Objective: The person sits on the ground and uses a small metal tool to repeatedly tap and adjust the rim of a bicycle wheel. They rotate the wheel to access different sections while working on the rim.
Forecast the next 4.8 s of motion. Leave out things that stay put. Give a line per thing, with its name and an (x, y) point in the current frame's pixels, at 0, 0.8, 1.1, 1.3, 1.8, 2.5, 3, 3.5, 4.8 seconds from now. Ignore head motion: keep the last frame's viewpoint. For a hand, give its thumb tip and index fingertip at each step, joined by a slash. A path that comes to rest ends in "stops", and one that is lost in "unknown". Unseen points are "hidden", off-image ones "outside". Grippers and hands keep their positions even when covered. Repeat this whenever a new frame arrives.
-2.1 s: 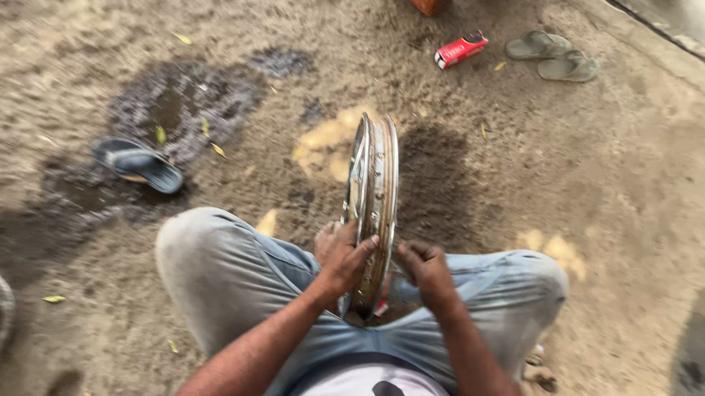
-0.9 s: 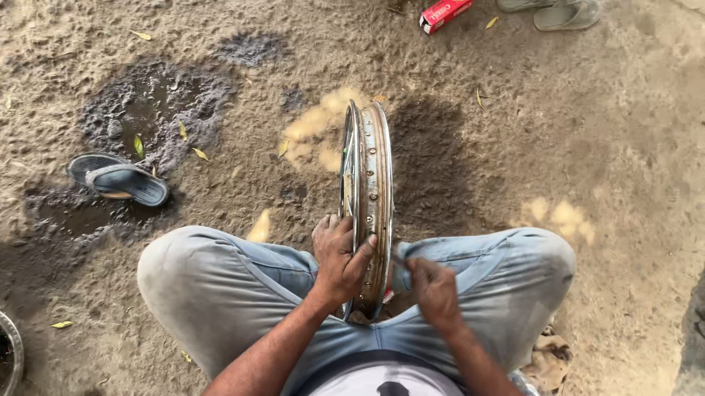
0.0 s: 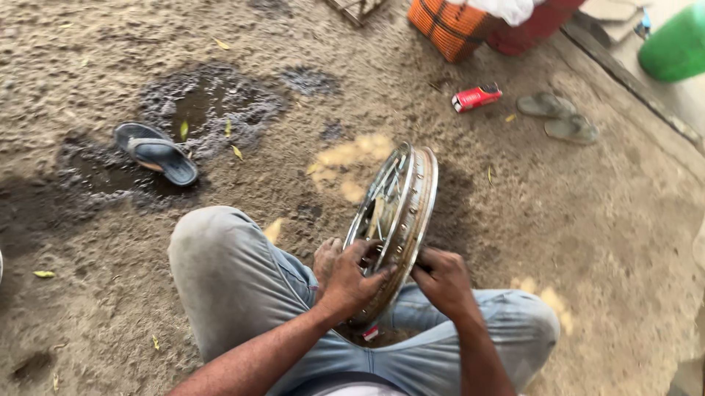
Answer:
small metal tool: hidden (436, 251) (435, 258) (434, 262) (445, 263) hidden hidden hidden hidden
left hand: (393, 270)/(377, 246) (394, 277)/(395, 261) stops
right hand: (407, 264)/(414, 264) (439, 260)/(440, 246) (398, 293)/(392, 281) (430, 274)/(428, 262) (432, 268)/(432, 259) (411, 287)/(407, 278) (406, 288)/(403, 276) (407, 286)/(404, 271) (419, 281)/(416, 270)

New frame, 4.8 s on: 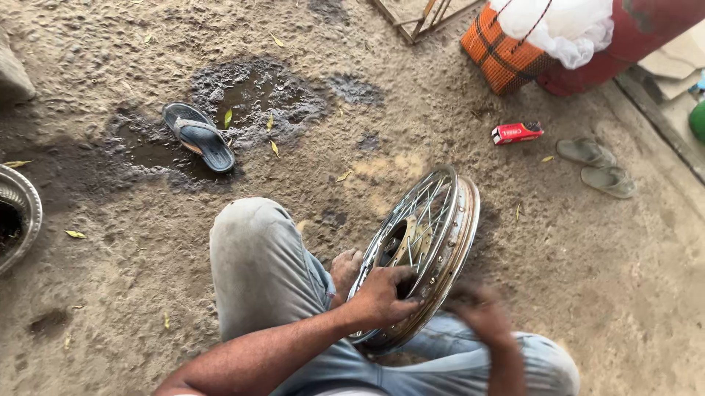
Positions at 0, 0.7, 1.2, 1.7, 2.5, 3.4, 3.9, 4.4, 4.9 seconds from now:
right hand: (435, 308)/(434, 297) (432, 305)/(431, 295) (433, 305)/(432, 294) (439, 303)/(438, 292) (432, 314)/(430, 300) (456, 298)/(459, 288) (439, 304)/(438, 291) (430, 305)/(431, 289) (426, 313)/(424, 301)

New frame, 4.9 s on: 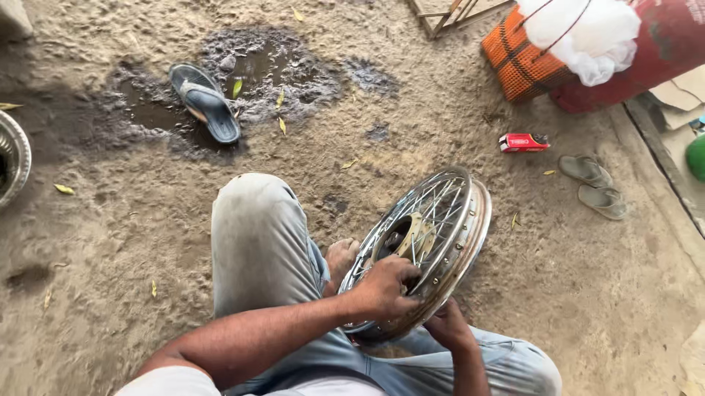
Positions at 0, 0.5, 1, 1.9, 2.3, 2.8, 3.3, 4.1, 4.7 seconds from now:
left hand: (423, 301)/(421, 279) (419, 299)/(419, 283) (418, 304)/(411, 283) (437, 275)/(424, 252) (439, 278)/(425, 255) (437, 279)/(426, 257) (439, 279)/(424, 252) (430, 278)/(422, 252) (431, 277)/(427, 259)
right hand: (417, 309)/(417, 296) (430, 307)/(431, 297) (428, 306)/(423, 300) (429, 277)/(431, 269) (430, 276)/(430, 273) (431, 276)/(432, 271) (431, 274)/(430, 273) (436, 292)/(439, 289) (440, 279)/(438, 274)

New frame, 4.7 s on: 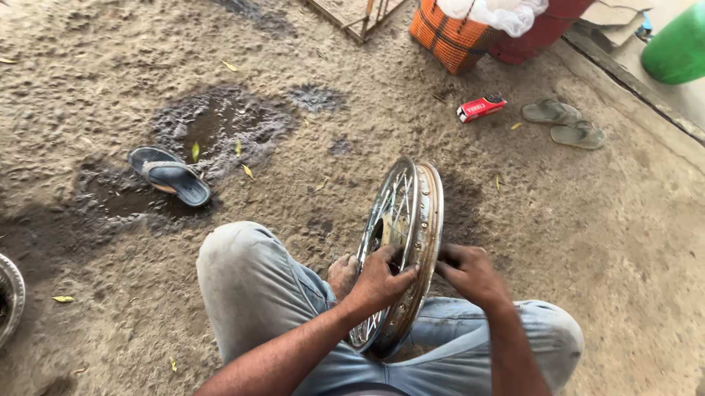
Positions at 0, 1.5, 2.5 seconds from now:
left hand: (417, 269)/(411, 253) (411, 274)/(411, 267) (410, 275)/(407, 272)
right hand: (432, 267)/(430, 263) (440, 277)/(439, 269) (449, 261)/(449, 247)

